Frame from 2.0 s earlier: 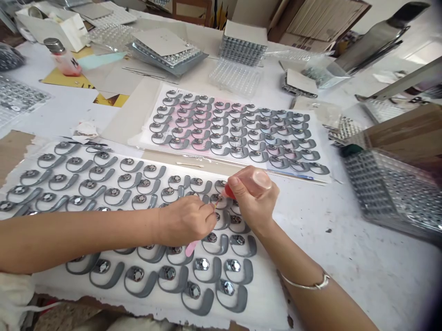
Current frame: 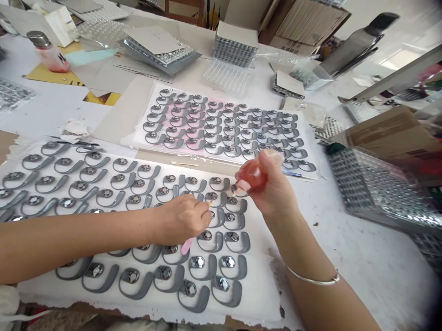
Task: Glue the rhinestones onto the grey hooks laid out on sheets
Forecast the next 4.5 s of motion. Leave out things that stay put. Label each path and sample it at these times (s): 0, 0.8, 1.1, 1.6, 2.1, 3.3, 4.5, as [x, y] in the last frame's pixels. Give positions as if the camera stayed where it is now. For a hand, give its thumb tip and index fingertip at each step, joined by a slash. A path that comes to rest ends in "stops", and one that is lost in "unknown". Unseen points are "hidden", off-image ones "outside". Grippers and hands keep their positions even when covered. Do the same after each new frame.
red glue squeeze bottle: [257, 171] [242, 178] [241, 178] [241, 181] [243, 182] [245, 187] [243, 190]
pink tweezers: [190, 240] [189, 240] [190, 240] [189, 240] [189, 240] [191, 225] [189, 202]
left hand: [202, 214]/[198, 219] [202, 213]/[201, 218] [203, 213]/[200, 218] [205, 211]/[202, 217] [204, 212]/[202, 217] [200, 211]/[200, 215] [204, 202]/[207, 207]
right hand: [259, 151]/[259, 169] [229, 168]/[232, 183] [227, 170]/[230, 183] [225, 173]/[228, 185] [227, 175]/[229, 187] [227, 180]/[231, 192] [224, 183]/[229, 195]

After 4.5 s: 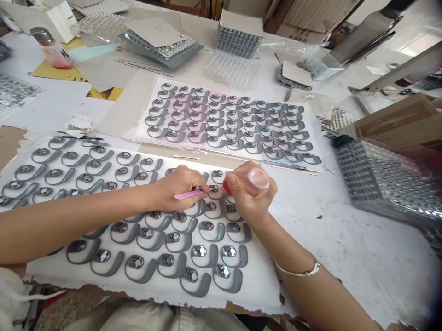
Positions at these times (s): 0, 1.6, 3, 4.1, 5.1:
red glue squeeze bottle: [245, 181] hidden [244, 153] [251, 153] [246, 155]
pink tweezers: [191, 194] [197, 181] [200, 210] stops
left hand: [206, 193]/[209, 199] [211, 181]/[214, 182] [211, 186]/[208, 191] stops

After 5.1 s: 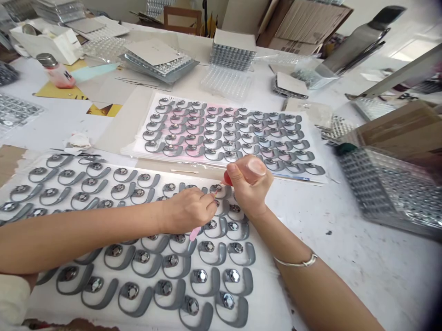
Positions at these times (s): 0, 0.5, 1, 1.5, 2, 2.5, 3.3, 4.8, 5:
pink tweezers: [198, 229] [197, 230] [197, 228] [196, 218] [197, 206] [200, 197] [198, 196] [196, 192] [196, 192]
left hand: [210, 204]/[206, 208] [210, 203]/[207, 207] [210, 203]/[206, 208] [205, 201]/[205, 206] [209, 196]/[214, 200] [213, 194]/[216, 199] [210, 195]/[213, 199] stops
right hand: [227, 163]/[232, 178] [230, 163]/[233, 179] [229, 165]/[235, 175] [227, 167]/[235, 177] [227, 168]/[236, 179] [227, 168]/[237, 179] stops

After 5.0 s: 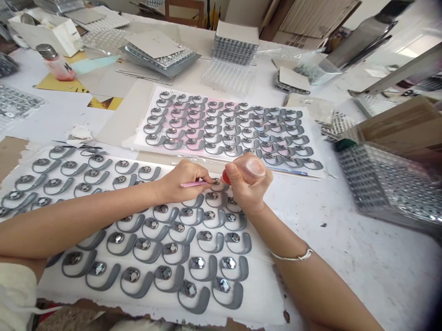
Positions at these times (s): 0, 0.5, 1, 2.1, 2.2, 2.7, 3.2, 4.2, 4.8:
red glue squeeze bottle: [243, 170] [243, 171] [245, 170] [295, 153] [299, 151] [330, 161] [337, 161] [332, 160] [330, 160]
pink tweezers: [196, 184] [196, 183] [195, 183] [196, 187] [196, 186] [240, 165] [241, 174] [247, 170] [255, 166]
left hand: [208, 185]/[212, 189] [208, 185]/[211, 190] [209, 185]/[211, 188] [211, 188]/[213, 188] [213, 189]/[214, 187] [256, 177]/[246, 172] [259, 186]/[248, 178] [263, 180]/[256, 175] [276, 172]/[269, 174]

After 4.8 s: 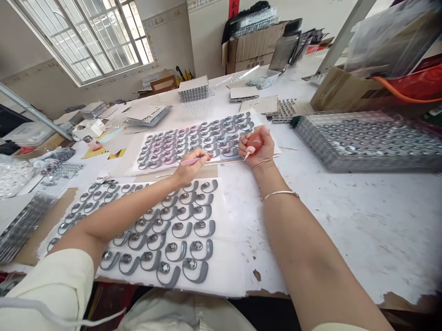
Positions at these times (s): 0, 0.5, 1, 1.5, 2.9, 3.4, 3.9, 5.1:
red glue squeeze bottle: [256, 141] [253, 142] [251, 143] [250, 144] [264, 137] [244, 104] [246, 108] hidden
pink tweezers: [195, 160] [210, 181] [204, 180] [203, 181] [94, 160] [175, 130] [194, 133] [357, 0]
crumpled white tissue: [103, 175] [103, 175] hidden hidden [98, 160] [189, 138] [209, 141] [412, 41]
left hand: [208, 159]/[209, 162] [207, 183]/[205, 185] [209, 184]/[205, 187] [207, 180]/[205, 179] [101, 154]/[101, 155] [191, 140]/[181, 144] [212, 141]/[198, 145] [360, 42]/[340, 75]
right hand: [263, 124]/[250, 139] [261, 125]/[250, 139] [257, 125]/[248, 138] [257, 124]/[247, 140] [275, 123]/[257, 131] [251, 63]/[246, 109] [246, 76]/[246, 109] unknown

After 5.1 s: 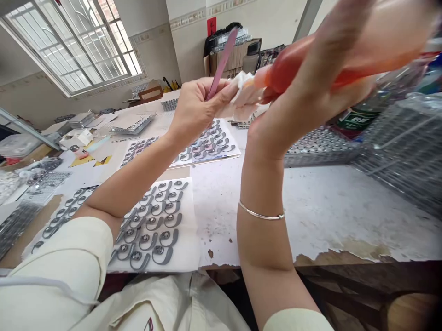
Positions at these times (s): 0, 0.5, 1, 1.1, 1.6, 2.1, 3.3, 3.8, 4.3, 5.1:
red glue squeeze bottle: [338, 51] [261, 77] [194, 100] [195, 93] [326, 48] [259, 67] hidden hidden [275, 55] [305, 47]
pink tweezers: [221, 66] [210, 96] [187, 136] [186, 138] [172, 131] [177, 120] [211, 122] [224, 131] [213, 136] [178, 178]
crumpled white tissue: [245, 90] [190, 104] [176, 128] [177, 121] [184, 133] [199, 133] [202, 136] [207, 130] [209, 142] [216, 180]
left hand: [233, 86]/[227, 104] [182, 99]/[195, 118] [183, 125]/[180, 133] [177, 123]/[180, 128] [182, 131]/[181, 138] [191, 130]/[183, 135] [207, 126]/[198, 135] [208, 130]/[202, 137] [205, 136]/[206, 142] [182, 179]/[168, 186]

